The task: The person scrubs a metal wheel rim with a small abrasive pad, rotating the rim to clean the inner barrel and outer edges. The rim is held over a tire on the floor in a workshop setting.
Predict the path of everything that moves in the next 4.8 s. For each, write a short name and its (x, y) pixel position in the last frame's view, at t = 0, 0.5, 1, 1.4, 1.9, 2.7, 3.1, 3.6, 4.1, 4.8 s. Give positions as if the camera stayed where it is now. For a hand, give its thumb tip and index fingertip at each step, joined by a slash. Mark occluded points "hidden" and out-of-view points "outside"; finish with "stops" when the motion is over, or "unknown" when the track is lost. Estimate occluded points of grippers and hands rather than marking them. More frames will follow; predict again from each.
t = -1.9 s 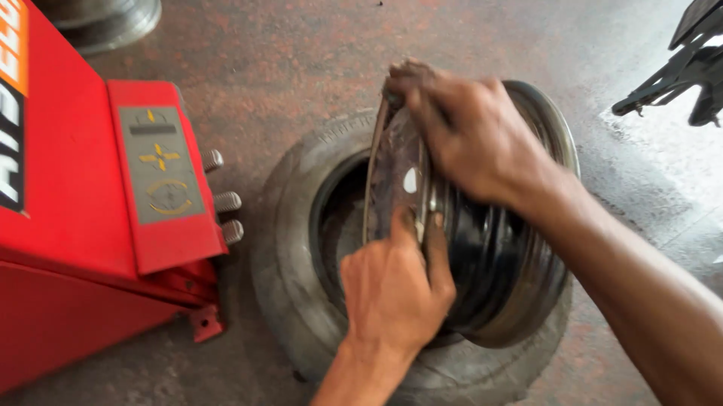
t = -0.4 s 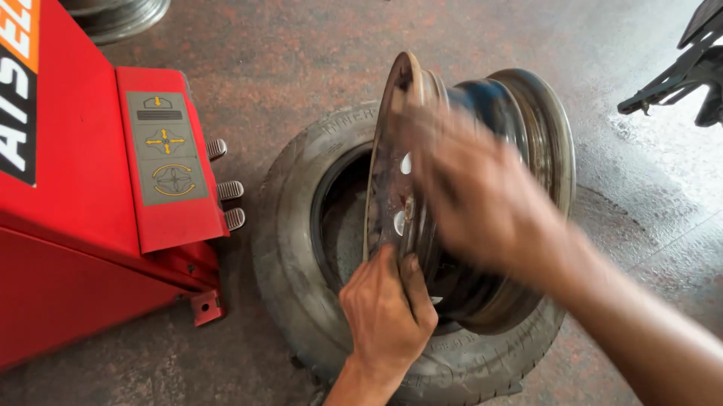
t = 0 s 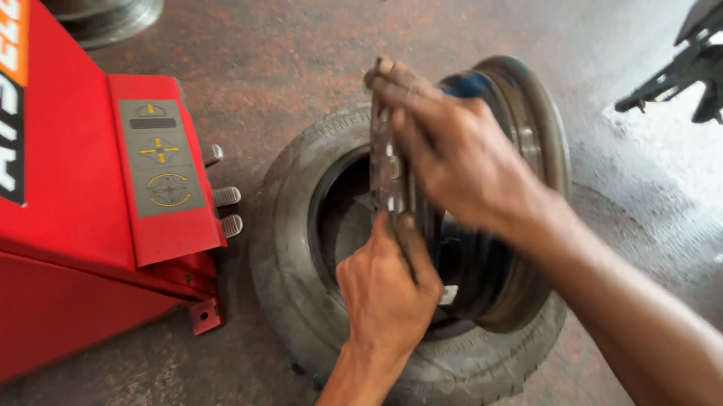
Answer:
black steel wheel rim: (470, 194) (465, 202) (460, 212) (463, 220) (455, 211) (442, 213) (440, 175) (450, 201) (450, 189) (455, 198)
small brown abrasive pad: (377, 79) (394, 136) (379, 166) (367, 189) (384, 87) (443, 349) (471, 242) (382, 109) (381, 178) (381, 194)
left hand: (410, 231)/(407, 238) (411, 245)/(401, 242) (409, 266)/(400, 260) (413, 270)/(403, 270) (414, 243)/(407, 251) (391, 247)/(387, 240) (392, 220)/(385, 210) (426, 171)/(407, 162) (412, 224)/(398, 209) (412, 240)/(394, 217)
right hand: (406, 137)/(390, 103) (413, 183)/(395, 128) (391, 153)/(367, 104) (382, 216)/(362, 178) (396, 106)/(399, 81) (449, 347)/(454, 347) (498, 259)/(493, 244) (415, 129)/(404, 99) (396, 214)/(382, 166) (404, 208)/(383, 168)

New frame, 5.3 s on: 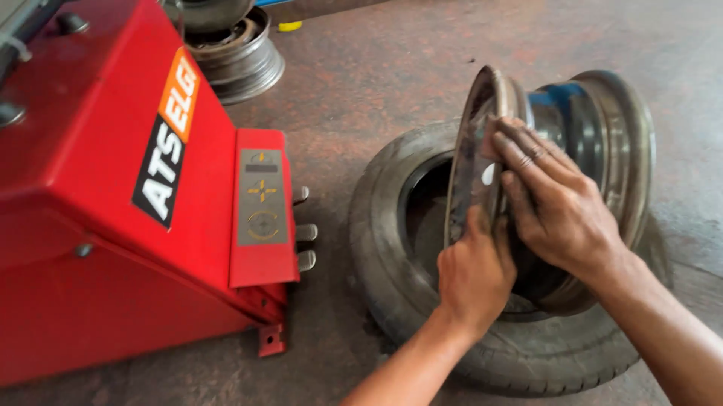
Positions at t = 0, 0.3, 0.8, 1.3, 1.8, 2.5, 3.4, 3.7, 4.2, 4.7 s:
small brown abrasive pad: (493, 138) (504, 81) (505, 90) (502, 75) (498, 121) (494, 119) (496, 76) (501, 75) (503, 140) (501, 67)
left hand: (508, 221)/(488, 212) (518, 168)/(493, 150) (521, 178)/(496, 157) (530, 169)/(509, 169) (526, 167)/(506, 165) (525, 173)/(507, 171) (528, 179)/(510, 173) (527, 179)/(514, 181) (530, 177)/(510, 163) (524, 182)/(505, 179)
right hand: (509, 174)/(500, 133) (528, 116)/(509, 79) (531, 126)/(509, 83) (526, 130)/(504, 81) (567, 155)/(500, 127) (553, 131)/(498, 108) (546, 121)/(503, 88) (536, 130)/(504, 94) (541, 170)/(498, 136) (527, 110)/(505, 73)

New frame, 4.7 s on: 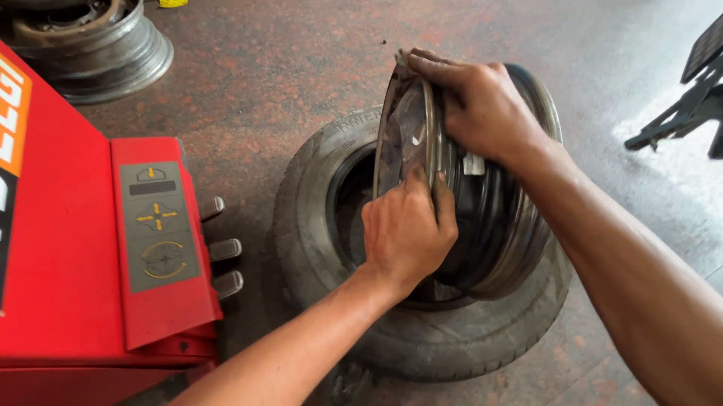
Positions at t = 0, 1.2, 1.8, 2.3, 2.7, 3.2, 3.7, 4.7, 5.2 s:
small brown abrasive pad: (406, 61) (401, 65) (396, 93) (389, 104) (389, 81) (389, 96) (390, 119) (392, 117) (404, 86)
left hand: (442, 184)/(425, 180) (436, 232)/(413, 228) (429, 152)/(412, 159) (431, 172)/(408, 151) (429, 172)/(410, 163) (431, 177)/(402, 163) (436, 187)/(392, 163) (431, 208)/(396, 184) (432, 193)/(424, 210)
right hand: (437, 106)/(411, 68) (437, 89)/(400, 52) (438, 142)/(394, 102) (448, 152)/(387, 107) (447, 120)/(385, 73) (428, 129)/(388, 88) (446, 157)/(396, 121) (450, 173)/(397, 143) (452, 127)/(404, 93)

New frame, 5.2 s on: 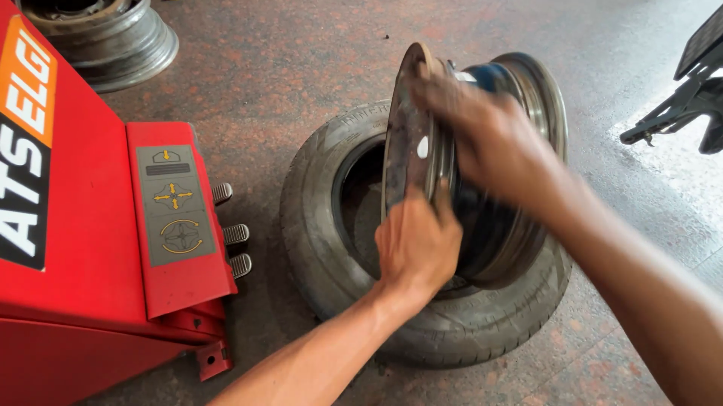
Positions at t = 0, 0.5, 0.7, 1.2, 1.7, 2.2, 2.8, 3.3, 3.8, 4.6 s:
black steel wheel rim: (476, 169) (472, 185) (476, 184) (475, 188) (472, 182) (479, 192) (470, 179) (476, 182) (469, 183) (476, 186)
small brown abrasive pad: (419, 83) (411, 138) (414, 132) (417, 86) (427, 145) (426, 91) (410, 152) (401, 77) (411, 160) (406, 75)
left hand: (440, 191)/(430, 207) (443, 201)/(428, 192) (445, 201)/(428, 200) (440, 218)/(426, 218) (446, 207)/(430, 220) (444, 227)/(418, 225) (443, 228)/(421, 211) (439, 248)/(418, 237) (439, 222)/(409, 197) (443, 239)/(419, 226)
right hand: (464, 127)/(419, 90) (460, 179)/(405, 161) (462, 157)/(409, 125) (456, 131)/(413, 101) (469, 166)/(428, 130) (457, 139)/(418, 96) (462, 188)/(408, 154) (447, 108)/(410, 74) (462, 178)/(409, 154) (457, 120)/(416, 87)

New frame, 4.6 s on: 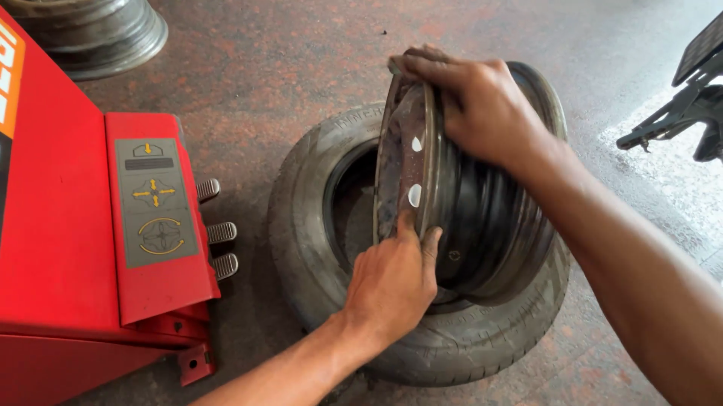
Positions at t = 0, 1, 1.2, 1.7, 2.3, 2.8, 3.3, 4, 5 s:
small brown abrasive pad: (399, 64) (401, 79) (410, 157) (404, 60) (430, 112) (451, 156) (460, 169) (455, 164) (454, 203)
left hand: (437, 236)/(412, 222) (430, 229)/(412, 227) (438, 225)/(411, 202) (434, 234)/(412, 228) (426, 168)/(407, 86) (448, 196)/(447, 142) (444, 179)/(440, 130) (435, 189)/(429, 135) (436, 233)/(439, 186)
right hand: (452, 112)/(409, 77) (444, 120)/(403, 84) (454, 180)/(403, 140) (452, 139)/(403, 116) (445, 154)/(411, 104) (471, 83)/(481, 70) (512, 74)/(486, 89) (519, 74)/(496, 91) (526, 181)/(579, 151)

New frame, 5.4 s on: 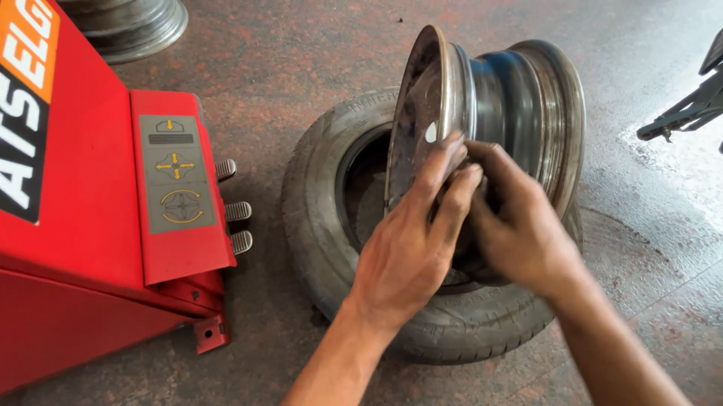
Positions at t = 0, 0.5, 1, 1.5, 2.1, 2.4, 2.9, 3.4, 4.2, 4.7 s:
small brown abrasive pad: (463, 167) (439, 51) (448, 60) (432, 100) (422, 62) (417, 35) (416, 67) (412, 158) (410, 124) (406, 42)
left hand: (456, 203)/(474, 166) (432, 204)/(423, 210) (441, 195)/(418, 195) (435, 204)/(406, 185) (436, 203)/(411, 190) (429, 223)/(418, 221) (436, 193)/(416, 192) (419, 243)/(413, 242) (420, 243)/(415, 247) (435, 168)/(419, 185)
right hand: (467, 182)/(455, 149) (464, 67)/(449, 43) (490, 106)/(449, 49) (488, 140)/(433, 98) (463, 122)/(421, 75) (451, 79)/(418, 34) (461, 124)/(417, 74) (476, 183)/(412, 163) (456, 152)/(405, 124) (447, 67)/(407, 35)

